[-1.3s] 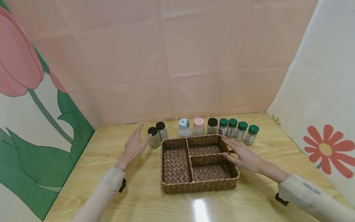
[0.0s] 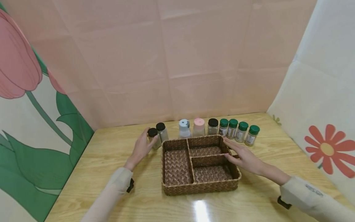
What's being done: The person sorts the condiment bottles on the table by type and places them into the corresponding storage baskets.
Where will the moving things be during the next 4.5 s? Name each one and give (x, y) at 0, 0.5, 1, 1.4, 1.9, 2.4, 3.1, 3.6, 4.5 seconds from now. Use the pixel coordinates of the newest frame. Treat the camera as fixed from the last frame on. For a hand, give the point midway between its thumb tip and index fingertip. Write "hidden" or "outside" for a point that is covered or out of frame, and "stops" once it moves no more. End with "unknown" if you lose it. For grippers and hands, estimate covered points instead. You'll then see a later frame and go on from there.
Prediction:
black-capped glass spice jar: (154, 138) (154, 139) (154, 139) (154, 139) (152, 138) (148, 135) (150, 132) (156, 131) (168, 138)
left hand: (163, 131) (165, 132) (165, 134) (165, 135) (162, 133) (160, 128) (161, 125) (167, 124) (179, 131)

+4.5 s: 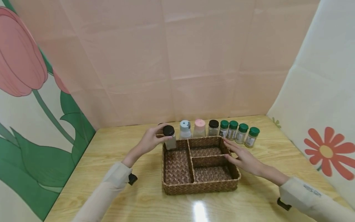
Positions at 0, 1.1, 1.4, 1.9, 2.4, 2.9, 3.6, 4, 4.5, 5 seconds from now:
black-capped glass spice jar: (170, 138) (175, 146) stops
left hand: (180, 131) (187, 142) (187, 142) (186, 142) (186, 142) (185, 141) (183, 136) (180, 135) (177, 134) (173, 131)

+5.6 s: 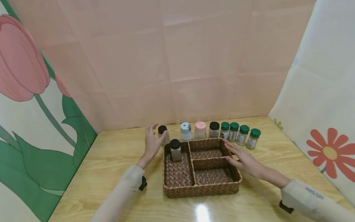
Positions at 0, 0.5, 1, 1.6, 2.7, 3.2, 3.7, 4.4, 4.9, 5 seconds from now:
black-capped glass spice jar: (164, 134) (164, 134) (164, 135) (163, 134) (163, 135) (162, 134) (161, 133) (160, 131) stops

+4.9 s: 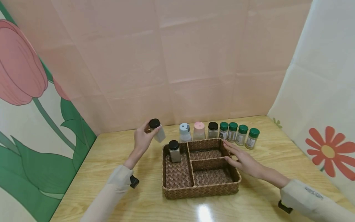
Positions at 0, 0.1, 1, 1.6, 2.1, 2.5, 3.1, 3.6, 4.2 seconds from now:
black-capped glass spice jar: (157, 130) (157, 130) (158, 130) (161, 133) (167, 139) (171, 143) (173, 149) (175, 154) (176, 161)
left hand: (167, 123) (167, 123) (168, 123) (171, 126) (176, 132) (180, 136) (183, 142) (186, 148) (187, 154)

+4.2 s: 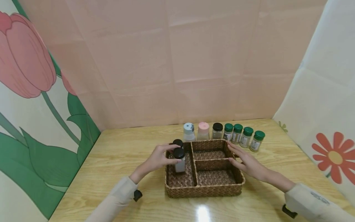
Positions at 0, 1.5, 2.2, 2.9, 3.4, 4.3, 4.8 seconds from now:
left hand: (190, 154) (189, 156) (189, 156) (185, 156) (182, 157) (178, 156) (178, 154)
right hand: (237, 152) (237, 152) (237, 152) (237, 152) (236, 152) (240, 148) (247, 141)

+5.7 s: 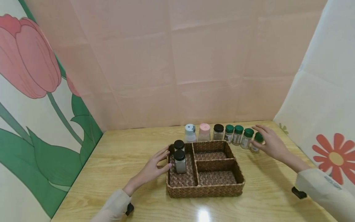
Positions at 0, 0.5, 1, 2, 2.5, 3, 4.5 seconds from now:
green-capped spice bottle: (257, 142) (257, 142) (257, 142) (256, 141) (254, 141) (249, 139) (220, 139)
right hand: (260, 135) (265, 134) (266, 136) (264, 134) (261, 134) (256, 132) (228, 133)

